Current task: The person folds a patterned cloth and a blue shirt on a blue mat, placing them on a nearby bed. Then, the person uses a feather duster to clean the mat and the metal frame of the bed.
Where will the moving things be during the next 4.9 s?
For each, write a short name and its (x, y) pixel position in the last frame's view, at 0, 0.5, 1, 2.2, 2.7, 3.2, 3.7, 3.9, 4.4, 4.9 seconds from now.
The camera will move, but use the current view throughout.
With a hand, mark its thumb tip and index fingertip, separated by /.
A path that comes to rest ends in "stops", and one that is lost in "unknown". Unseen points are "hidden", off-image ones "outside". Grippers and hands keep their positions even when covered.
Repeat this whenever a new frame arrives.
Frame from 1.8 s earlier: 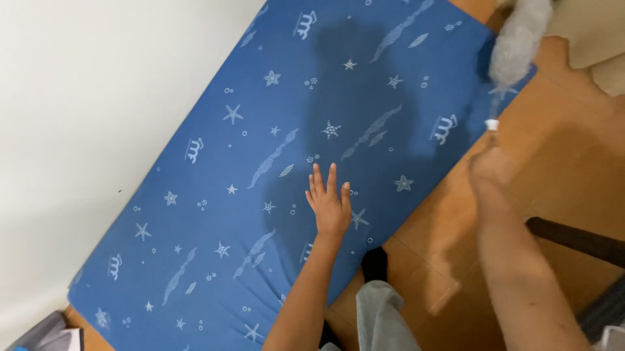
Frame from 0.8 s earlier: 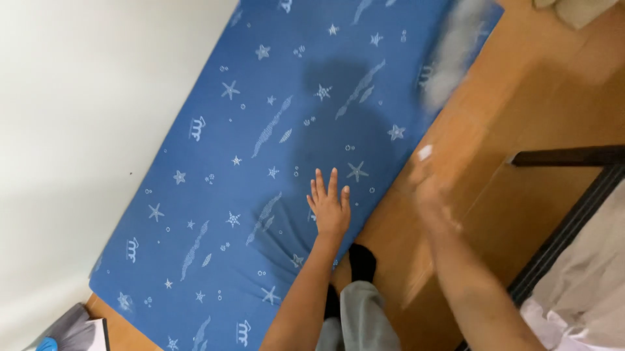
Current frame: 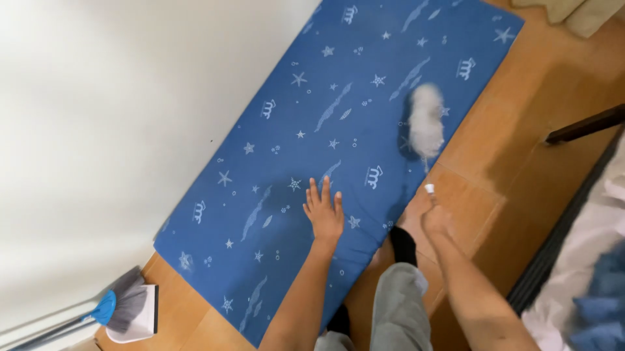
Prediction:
gray fluffy feather duster: (426, 127) (362, 163) (380, 176) (370, 217) (230, 226) (273, 196) (382, 279) (251, 235) (363, 287) (324, 243)
left hand: (338, 192)/(325, 175) (330, 214)/(319, 195) (316, 236)/(309, 213) (240, 254)/(237, 237) (249, 260)/(246, 241) (260, 272)/(261, 254) (261, 290)/(264, 273) (254, 289)/(253, 271) (249, 303)/(250, 285) (269, 296)/(278, 280)
right hand: (436, 206)/(437, 191) (418, 251)/(418, 246) (383, 270)/(383, 257) (340, 303)/(356, 293) (285, 309)/(287, 290) (259, 313)/(265, 293) outside outside/(259, 344) outside (286, 325)/(302, 307)

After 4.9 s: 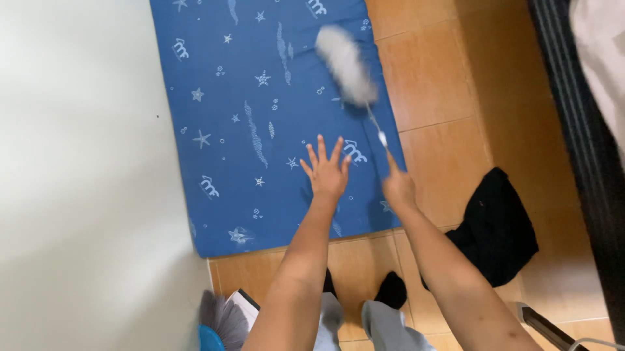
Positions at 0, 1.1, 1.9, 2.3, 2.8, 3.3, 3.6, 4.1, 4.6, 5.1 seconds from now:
gray fluffy feather duster: (350, 71) (236, 109) (229, 195) (397, 82) (376, 99) (240, 176) (318, 68) (271, 126) (243, 188) (257, 141)
left hand: (350, 161)/(343, 142) (305, 174)/(292, 157) (324, 179)/(311, 161) (325, 186)/(313, 171) (335, 192)/(324, 175) (317, 195)/(306, 178) (296, 199)/(284, 184) (284, 205)/(271, 192) (285, 204)/(271, 191) (301, 203)/(288, 190)
right hand: (391, 178)/(389, 149) (303, 212)/(301, 198) (335, 228)/(331, 214) (381, 204)/(383, 187) (395, 218)/(399, 198) (319, 214)/(321, 203) (338, 157)/(341, 137) (344, 199)/(343, 184) (342, 239)/(334, 220) (347, 246)/(337, 224)

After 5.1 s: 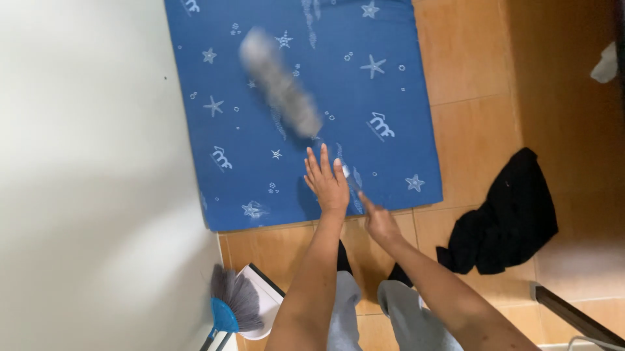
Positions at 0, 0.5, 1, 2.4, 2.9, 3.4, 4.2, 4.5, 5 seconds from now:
gray fluffy feather duster: (285, 91) (427, 34) (384, 22) (244, 122) (438, 12) (464, 23) (309, 23) (285, 36) (241, 20)
left hand: (337, 161)/(322, 146) (364, 157)/(352, 139) (353, 160)/(341, 143) (308, 150)/(295, 136) (311, 151)/(297, 138) (324, 155)/(314, 141) (317, 160)/(305, 147) (315, 157)/(301, 145) (303, 127)/(289, 113)
right hand: (375, 211)/(367, 188) (412, 178)/(417, 158) (423, 126)/(425, 114) (349, 172)/(334, 154) (403, 139)/(410, 121) (409, 159)/(419, 143) (351, 152)/(347, 125) (349, 149)/(345, 130) (320, 132)/(314, 113)

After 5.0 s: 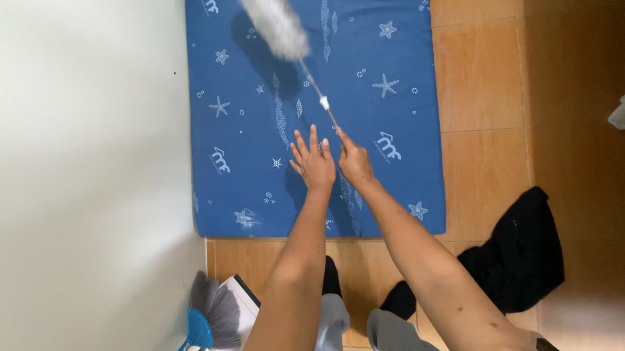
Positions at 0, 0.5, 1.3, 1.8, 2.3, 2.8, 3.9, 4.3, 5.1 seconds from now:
gray fluffy feather duster: (279, 26) (306, 57) (344, 55) outside outside outside (288, 166) (389, 49) (475, 69)
left hand: (327, 141)/(313, 126) (325, 128)/(312, 112) (345, 138)/(331, 123) (355, 135)/(342, 119) (350, 134)/(338, 117) (350, 135)/(338, 118) (351, 136)/(339, 121) (370, 141)/(359, 124) (457, 243)/(442, 204)
right hand: (342, 148)/(339, 128) (358, 172)/(353, 149) (406, 192)/(405, 169) (401, 162)/(402, 141) (410, 156)/(412, 134) (397, 150)/(400, 129) (401, 220)/(387, 201) (401, 164)/(402, 151) (455, 252)/(456, 218)

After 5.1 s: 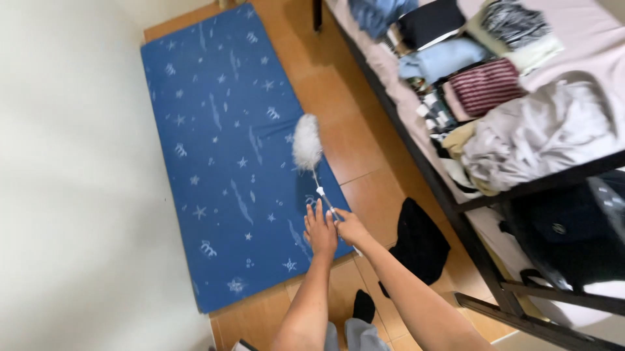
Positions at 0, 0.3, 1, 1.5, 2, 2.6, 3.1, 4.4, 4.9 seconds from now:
gray fluffy feather duster: (307, 147) (308, 141) (287, 136) (295, 94) (371, 94) (507, 51) outside (525, 235) outside
left hand: (330, 213)/(318, 200) (341, 229)/(325, 205) (352, 236)/(345, 211) (327, 211)/(329, 186) (353, 223)/(362, 201) (415, 201)/(428, 188) (475, 195)/(473, 165) (390, 326)/(405, 312) outside
right hand: (336, 222)/(334, 210) (346, 232)/(344, 213) (358, 247)/(354, 223) (326, 218)/(329, 198) (351, 235)/(363, 213) (408, 228)/(425, 206) (457, 218)/(485, 201) outside/(393, 339) outside

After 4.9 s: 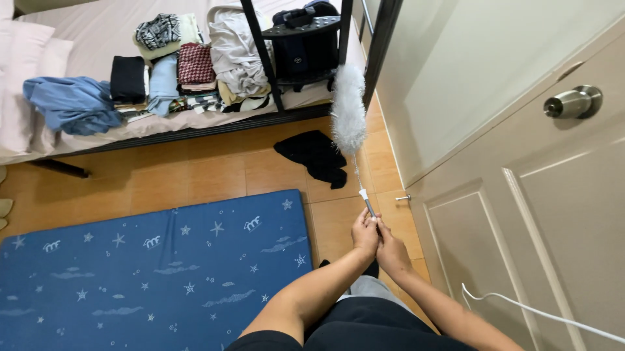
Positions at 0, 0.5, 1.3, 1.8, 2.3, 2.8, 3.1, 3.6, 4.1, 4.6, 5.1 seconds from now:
gray fluffy feather duster: (349, 115) (374, 59) outside outside outside outside outside outside hidden hidden hidden
left hand: (373, 218)/(368, 206) (391, 158)/(388, 149) (390, 55)/(385, 50) (394, 27)/(379, 29) (386, 25)/(371, 24) (387, 26)/(374, 36) (389, 40)/(376, 48) (323, 75)/(304, 76) (272, 138)/(248, 137) (255, 171)/(228, 178) (272, 173)/(246, 182)
right hand: (377, 234)/(377, 218) (398, 169)/(396, 155) (396, 53)/(394, 46) (383, 44)/(386, 27) (374, 35)/(376, 25) (380, 29)/(372, 36) (387, 30)/(377, 36) (321, 82)/(316, 66) (273, 137)/(258, 126) (259, 170)/(236, 161) (278, 173)/(253, 165)

